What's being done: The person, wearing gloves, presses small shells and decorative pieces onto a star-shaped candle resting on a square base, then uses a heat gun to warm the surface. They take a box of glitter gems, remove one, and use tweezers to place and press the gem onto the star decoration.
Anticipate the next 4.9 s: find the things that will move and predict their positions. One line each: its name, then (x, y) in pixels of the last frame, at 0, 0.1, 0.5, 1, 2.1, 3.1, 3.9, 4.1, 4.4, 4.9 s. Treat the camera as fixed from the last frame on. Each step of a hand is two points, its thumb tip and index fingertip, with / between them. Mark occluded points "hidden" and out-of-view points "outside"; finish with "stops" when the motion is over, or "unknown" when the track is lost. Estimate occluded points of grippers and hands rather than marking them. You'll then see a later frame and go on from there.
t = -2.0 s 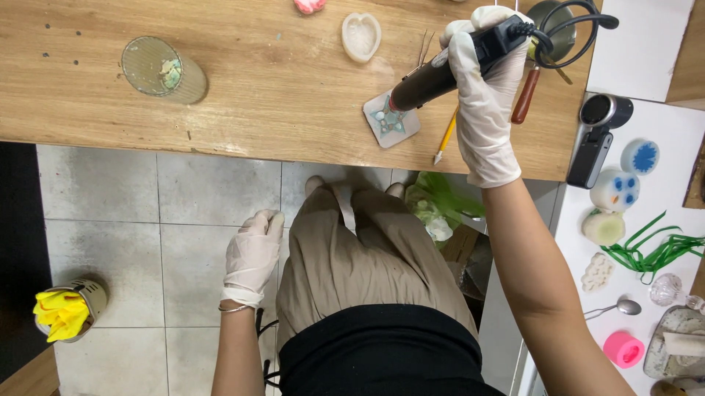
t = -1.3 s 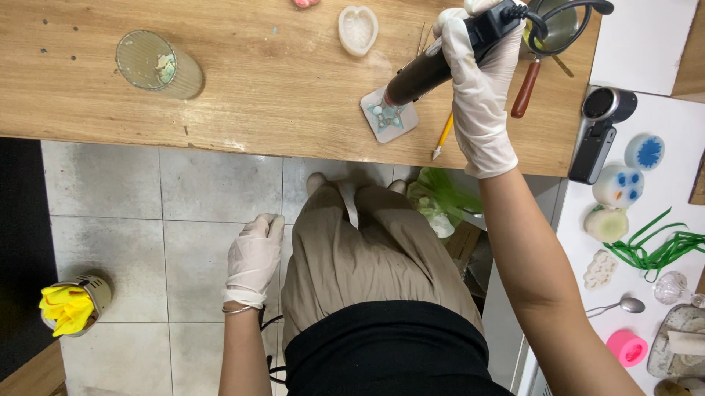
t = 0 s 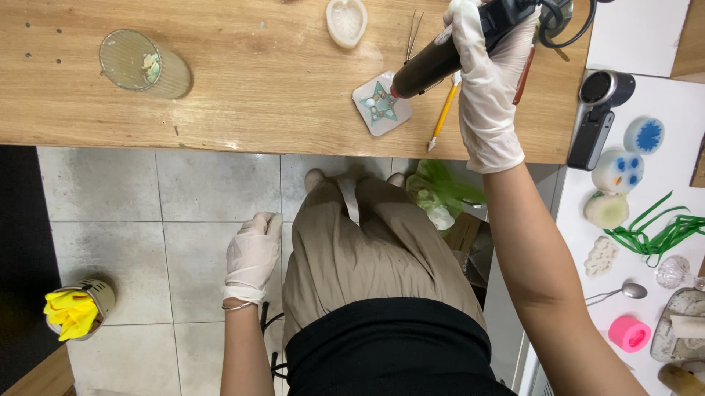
black heat gun with red nozzle: (454, 49) (458, 50) (460, 56) (456, 62) (451, 64) (428, 65) (423, 48) (418, 48) (422, 47) (426, 44)
right hand: (460, 22)/(479, 3) (461, 21)/(478, 7) (461, 27)/(482, 17) (463, 34)/(480, 30) (452, 38)/(473, 26) (421, 45)/(440, 22) (421, 28)/(440, 13) (413, 26)/(428, 14) (419, 28)/(435, 15) (427, 23)/(442, 9)

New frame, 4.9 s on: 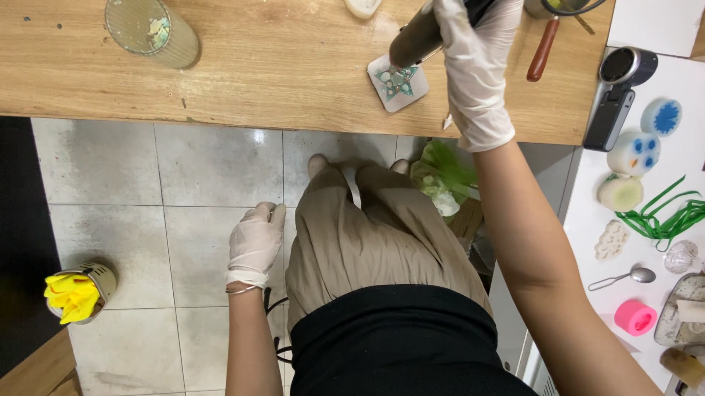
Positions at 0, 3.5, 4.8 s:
left hand: (281, 208)/(273, 211) outside unknown

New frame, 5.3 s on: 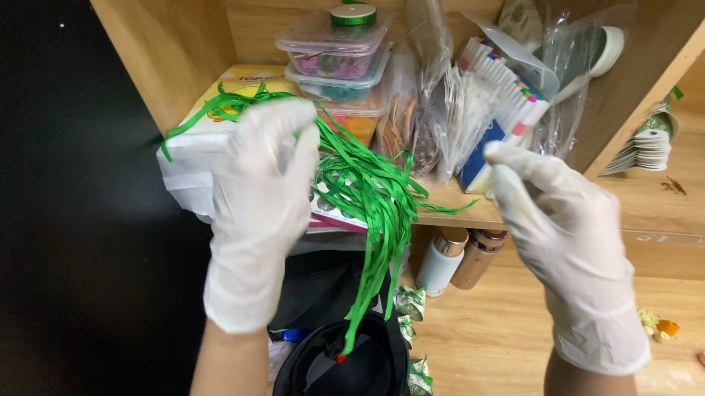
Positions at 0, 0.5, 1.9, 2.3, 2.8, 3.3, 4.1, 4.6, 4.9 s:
bunch of green ribbons: (380, 181) (380, 181) (377, 158) (385, 140) (413, 132) (371, 151) (447, 215) hidden hidden
pink and white box of silver glitter jars: (339, 198) (339, 198) (325, 193) (323, 169) (348, 161) (310, 296) outside outside outside
left hand: (313, 134)/(307, 115) (299, 241)/(293, 217) (321, 213)/(322, 179) (315, 180)/(341, 137) (324, 162)/(368, 115) (332, 319)/(351, 337) outside outside outside
right hand: (499, 174)/(494, 154) (496, 273)/(481, 247) (434, 165)/(418, 139) (393, 203)/(400, 173) (396, 151)/(408, 134) (378, 200)/(384, 168) outside outside outside

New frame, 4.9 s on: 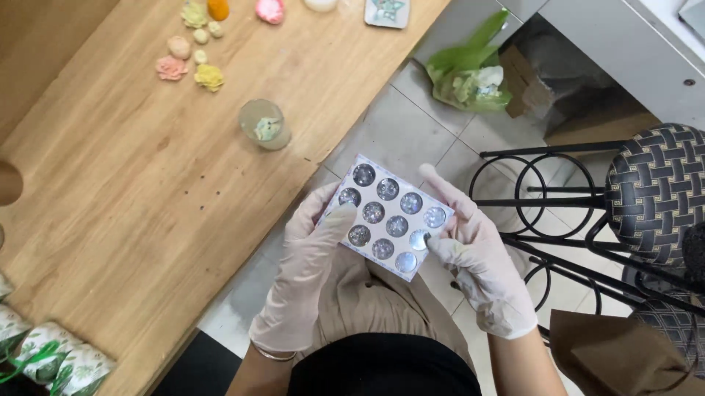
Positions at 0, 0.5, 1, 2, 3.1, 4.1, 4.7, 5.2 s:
pink and white box of silver glitter jars: (386, 218) (475, 128) (472, 121) (429, 126) (412, 56) (409, 35) (387, 67) (346, 73)
left hand: (344, 206)/(349, 184) (463, 131)/(446, 116) (468, 128)/(442, 128) (423, 133)/(391, 134) (363, 70)/(373, 32) (373, 53)/(344, 12) (342, 97)/(349, 53) (314, 113)/(281, 95)
right hand: (430, 240)/(421, 187) (503, 140)/(501, 134) (499, 108)/(493, 101) (454, 116)/(445, 108) (454, 54)/(452, 23) (464, 23)/(448, 0) (428, 60)/(417, 46) (392, 63)/(382, 61)

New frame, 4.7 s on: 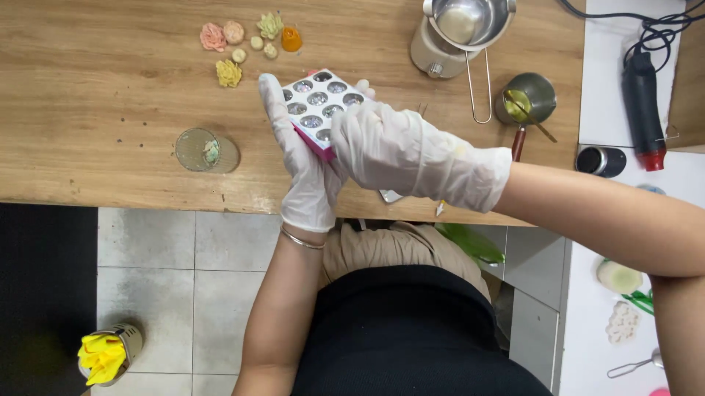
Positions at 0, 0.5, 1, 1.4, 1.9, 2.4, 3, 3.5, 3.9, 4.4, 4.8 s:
pink and white box of silver glitter jars: (325, 110) (294, 81) (290, 93) (304, 102) (330, 118) (358, 105) (349, 99) (352, 114) (375, 121) (406, 109) (405, 117)
small clear jar of silver glitter: hidden hidden (318, 109) (339, 123) (359, 137) (373, 130) (433, 138) (442, 129) (480, 158) (474, 154) (474, 154)
left hand: (257, 89)/(327, 76) (231, 78)/(244, 49) (219, 96)/(279, 43) (240, 108)/(309, 60) (263, 123)/(342, 78) (289, 90)/(357, 59) (294, 77)/(356, 57) (303, 94)/(358, 77) (324, 103)/(381, 87) (355, 96)/(413, 79) (365, 107)/(431, 89)
right hand: (358, 139)/(352, 116) (329, 111)/(322, 99) (349, 118)/(346, 117) (355, 126)/(350, 109) (388, 144)/(389, 131) (402, 150)/(421, 137) (427, 140)/(451, 131) (430, 136)/(461, 114) (469, 165)/(481, 148) (472, 154)/(468, 145) (462, 150)/(445, 138)

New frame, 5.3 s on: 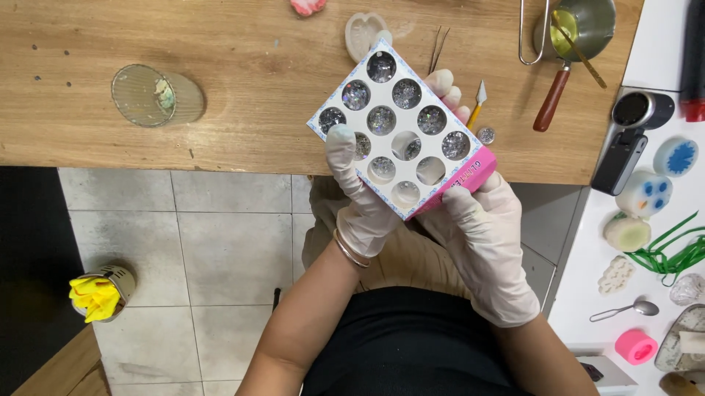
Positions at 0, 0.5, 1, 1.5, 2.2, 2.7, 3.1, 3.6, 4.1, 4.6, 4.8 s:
pink and white box of silver glitter jars: (398, 132) (391, 124) (401, 117) (408, 120) (407, 121) (419, 125) (409, 120) (397, 122) (410, 123) stops
left hand: (332, 132)/(432, 95) (307, 119)/(419, 70) (310, 117)/(438, 62) (337, 109)/(450, 68) (317, 102)/(440, 63) (342, 103)/(455, 86) (320, 86)/(428, 63) (318, 92)/(413, 73) (312, 98)/(432, 69) (309, 97)/(442, 79) (311, 98)/(444, 72)
right hand: (451, 185)/(443, 156) (451, 204)/(442, 184) (438, 195)/(454, 170) (427, 190)/(451, 162) (429, 192)/(446, 171) (429, 204)/(440, 176) (430, 203)/(421, 183) (414, 200)/(416, 167) (465, 172)/(453, 141) (417, 217)/(442, 162) (414, 200)/(452, 147)

